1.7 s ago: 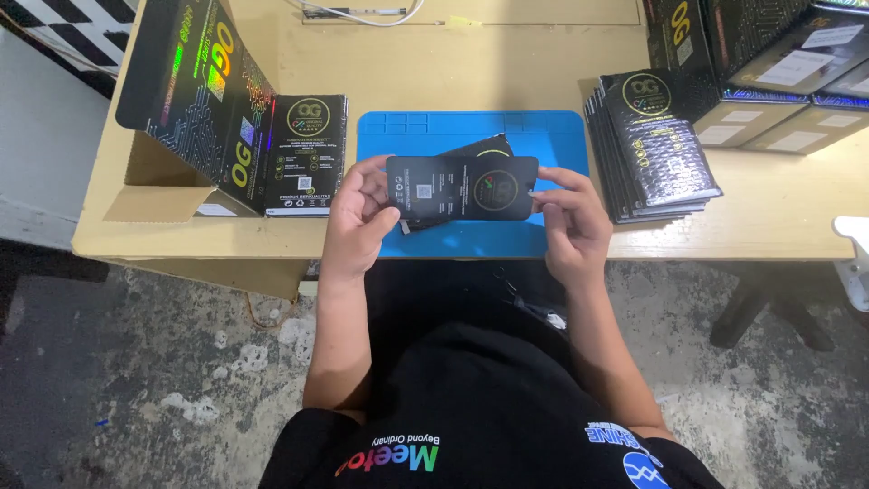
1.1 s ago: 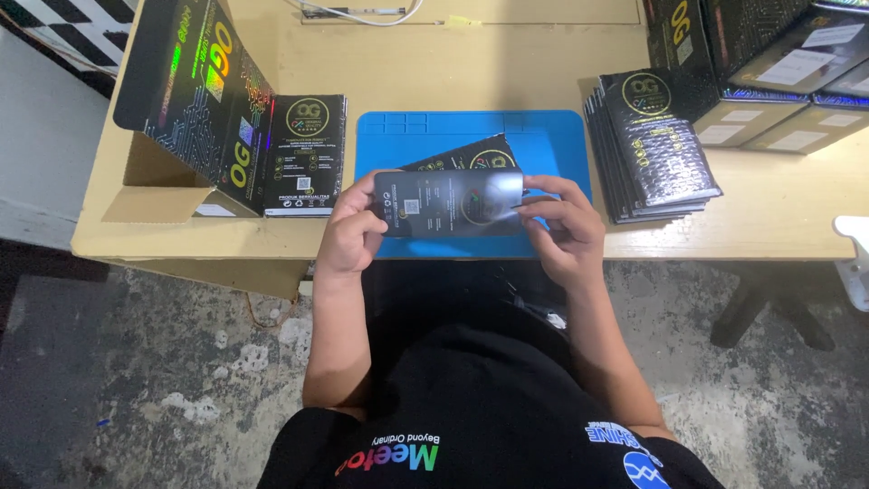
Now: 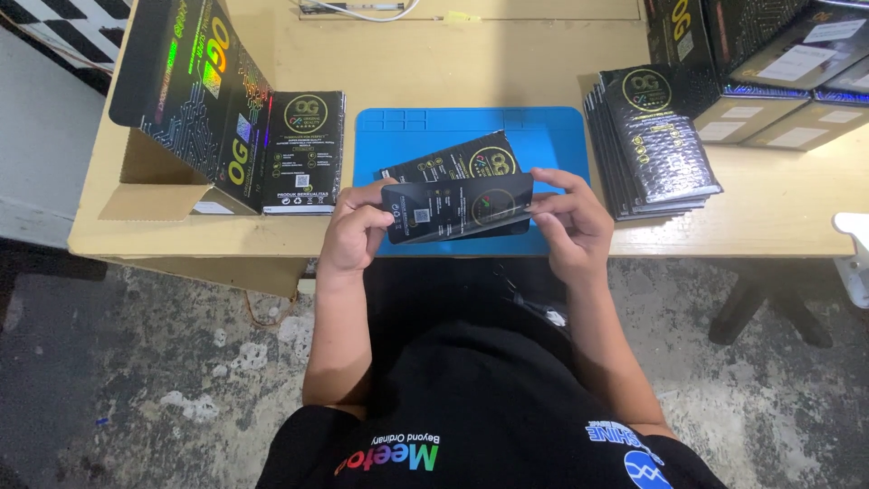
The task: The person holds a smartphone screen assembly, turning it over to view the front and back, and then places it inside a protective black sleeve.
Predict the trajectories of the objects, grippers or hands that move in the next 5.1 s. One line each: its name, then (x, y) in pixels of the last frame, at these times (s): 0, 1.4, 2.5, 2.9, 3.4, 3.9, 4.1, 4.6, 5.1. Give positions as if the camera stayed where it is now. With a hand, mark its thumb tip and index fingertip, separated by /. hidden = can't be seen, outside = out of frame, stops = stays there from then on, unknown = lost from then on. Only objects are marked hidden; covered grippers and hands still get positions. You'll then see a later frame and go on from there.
smartphone screen assembly: (456, 208) (469, 216) (476, 229) (478, 226) (473, 217) (455, 145) (453, 140) (462, 148) (457, 151)
left hand: (384, 224)/(398, 209) (393, 202)/(403, 222) (406, 215)/(412, 227) (416, 212)/(423, 227) (402, 201)/(416, 211) (415, 199)/(418, 176) (418, 203)/(414, 184) (427, 211)/(423, 189) (420, 213)/(416, 190)
right hand: (540, 209)/(532, 213) (558, 201)/(551, 204) (565, 200)/(556, 204) (570, 209)/(566, 219) (566, 213)/(562, 218) (552, 207)/(544, 189) (525, 227)/(523, 185) (435, 273)/(425, 178) (520, 188)/(529, 111)

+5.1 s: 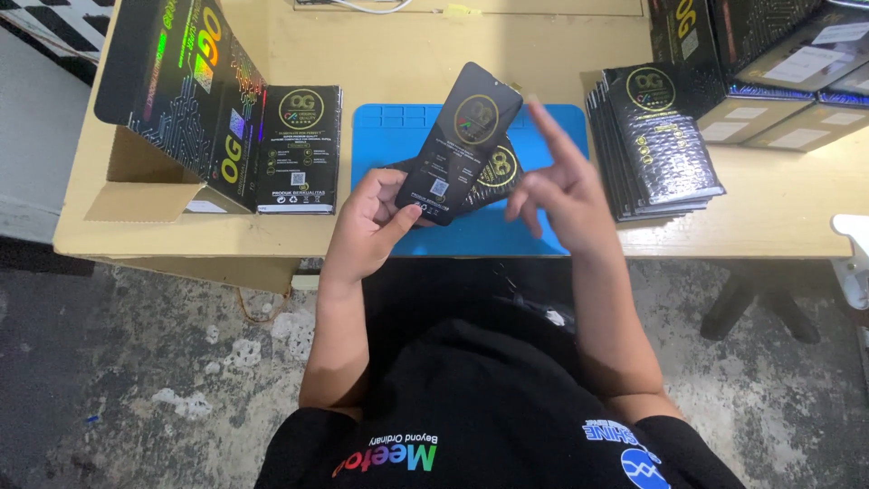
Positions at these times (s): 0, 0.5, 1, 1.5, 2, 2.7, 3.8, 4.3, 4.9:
smartphone screen assembly: (459, 144) (484, 121) (492, 135) (502, 141) (515, 149) (503, 137) (499, 140) (514, 149) (511, 147)
left hand: (420, 207)/(416, 184) (474, 200)/(457, 172) (488, 208)/(474, 175) (492, 213)/(478, 178) stops
right hand: (523, 182)/(533, 103) (484, 206)/(501, 131) (478, 207)/(480, 181) (497, 192)/(491, 177) (528, 172)/(509, 165) (519, 185)/(496, 160) (525, 179)/(485, 172) (529, 175)/(499, 186) (523, 182)/(498, 174)

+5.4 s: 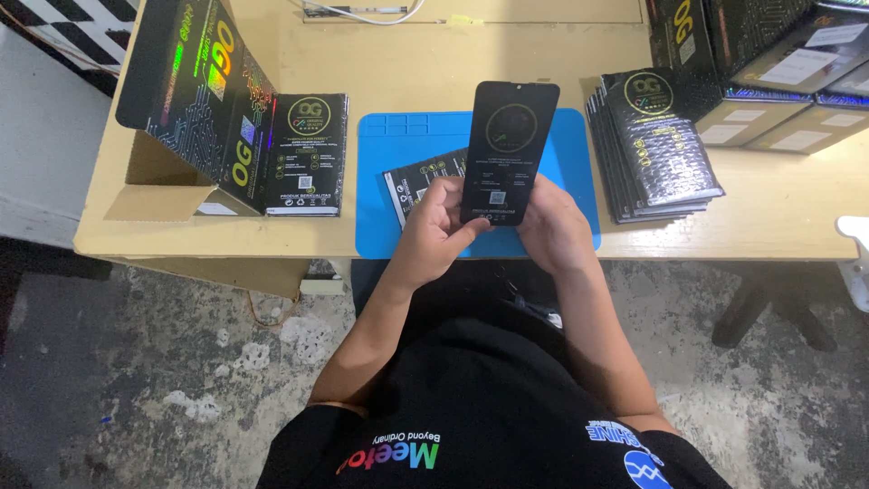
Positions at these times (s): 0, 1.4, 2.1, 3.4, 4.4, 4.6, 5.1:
smartphone screen assembly: (506, 152) (423, 140) (442, 152) (427, 150) stops
left hand: (490, 220)/(477, 189) (426, 200)/(415, 141) (447, 251)/(436, 150) (435, 239)/(420, 146) (441, 220)/(432, 154) (439, 215)/(434, 154) (434, 206)/(428, 146)
right hand: (531, 188)/(492, 176) (460, 247)/(449, 211) (472, 263)/(446, 233) (485, 249)/(462, 226) (478, 268)/(451, 239) (475, 269)/(448, 237) (468, 277)/(440, 238)

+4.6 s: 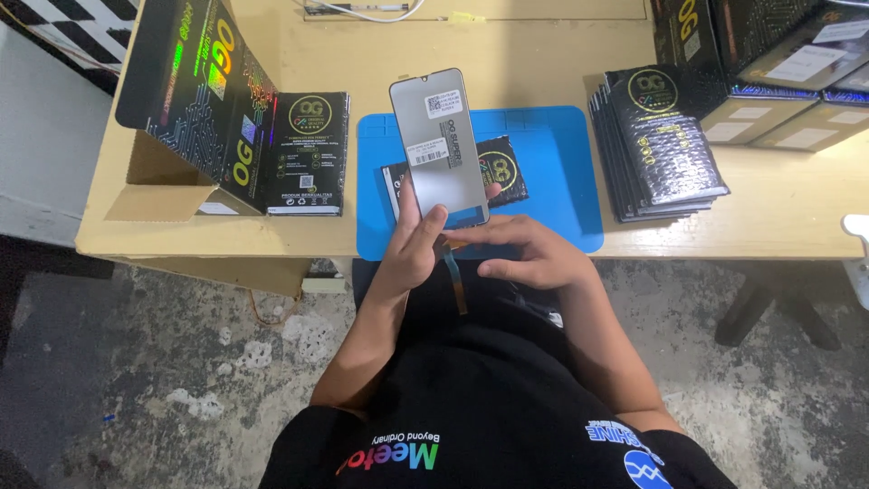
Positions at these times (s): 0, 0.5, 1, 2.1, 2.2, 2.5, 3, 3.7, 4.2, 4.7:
smartphone screen assembly: (440, 148) (435, 146) (417, 140) (388, 140) (395, 142) (419, 142) (461, 156) (481, 172) (460, 154) (461, 153)
left hand: (441, 213)/(436, 151) (436, 204)/(429, 143) (439, 202)/(416, 142) (416, 188)/(375, 145) (420, 187)/(381, 141) (429, 192)/(415, 146) (469, 247)/(454, 159) (467, 240)/(469, 168) (456, 219)/(448, 152) (471, 226)/(455, 159)
right hand: (477, 268)/(450, 235) (470, 275)/(442, 236) (477, 265)/(450, 234) (502, 267)/(483, 263) (502, 270)/(486, 264) (499, 271)/(496, 270) (497, 253)/(495, 240) (498, 243)/(498, 233) (488, 232)/(521, 163) (448, 237)/(501, 151)

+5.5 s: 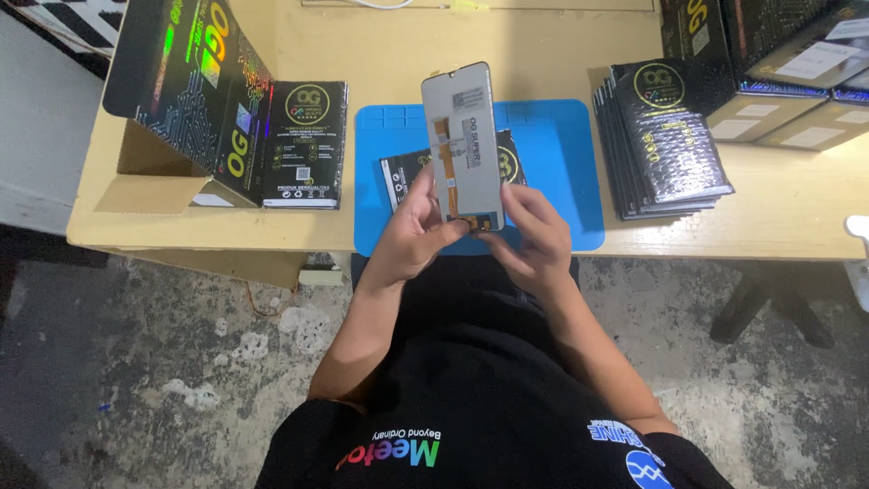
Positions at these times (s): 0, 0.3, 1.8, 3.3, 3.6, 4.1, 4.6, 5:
smartphone screen assembly: (463, 148) (463, 155) (537, 231) (507, 186) (523, 179) (534, 175) (525, 178) (514, 187)
left hand: (469, 227)/(462, 151) (477, 232)/(483, 162) (490, 289)/(506, 243) (499, 255)/(503, 201) (529, 275)/(507, 168) (518, 254)/(534, 210) (515, 260)/(535, 246) (510, 266)/(524, 259)
right hand: (481, 232)/(505, 183) (483, 249)/(484, 237) (613, 214)/(618, 203) (503, 207)/(551, 130) (517, 198)/(560, 128) (532, 198)/(549, 135) (523, 201)/(540, 134) (514, 206)/(528, 136)

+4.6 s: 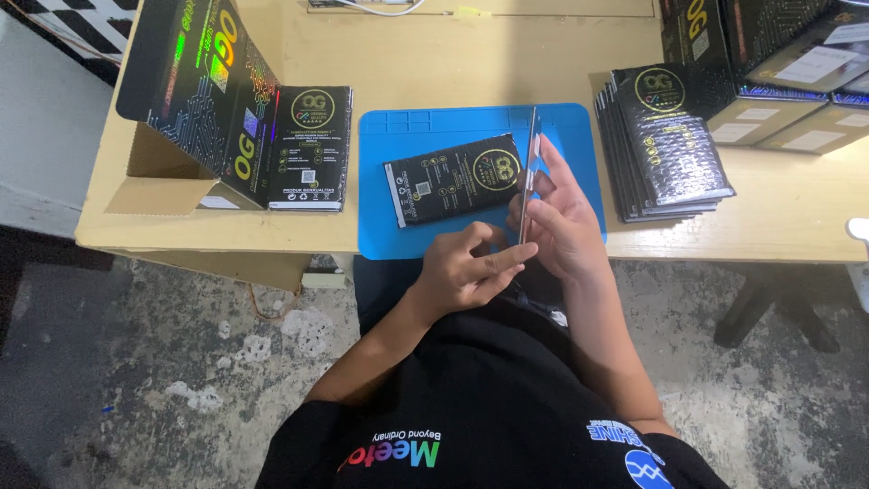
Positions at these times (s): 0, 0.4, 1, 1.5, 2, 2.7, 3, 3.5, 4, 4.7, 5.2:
smartphone screen assembly: (528, 181) (517, 190) (497, 230) (487, 243) (487, 241) (539, 196) (557, 189) (554, 186) (528, 155) (525, 161) (542, 160)
left hand: (518, 262)/(538, 248) (513, 268)/(527, 261) (490, 249)/(500, 236) (446, 226)/(452, 205) (448, 230)/(448, 203) (508, 257)/(518, 253) (504, 262)/(516, 248) (506, 250)/(515, 248) (491, 224)/(488, 221) (468, 214)/(465, 209) (486, 230)/(462, 185)
right hand: (526, 204)/(543, 137) (517, 209)/(531, 139) (500, 251)/(501, 163) (484, 268)/(476, 168) (483, 271)/(480, 169) (516, 221)/(543, 150) (532, 204)/(548, 173) (531, 199)/(554, 161) (579, 214)/(561, 132) (546, 198)/(525, 188) (562, 189)/(554, 185)

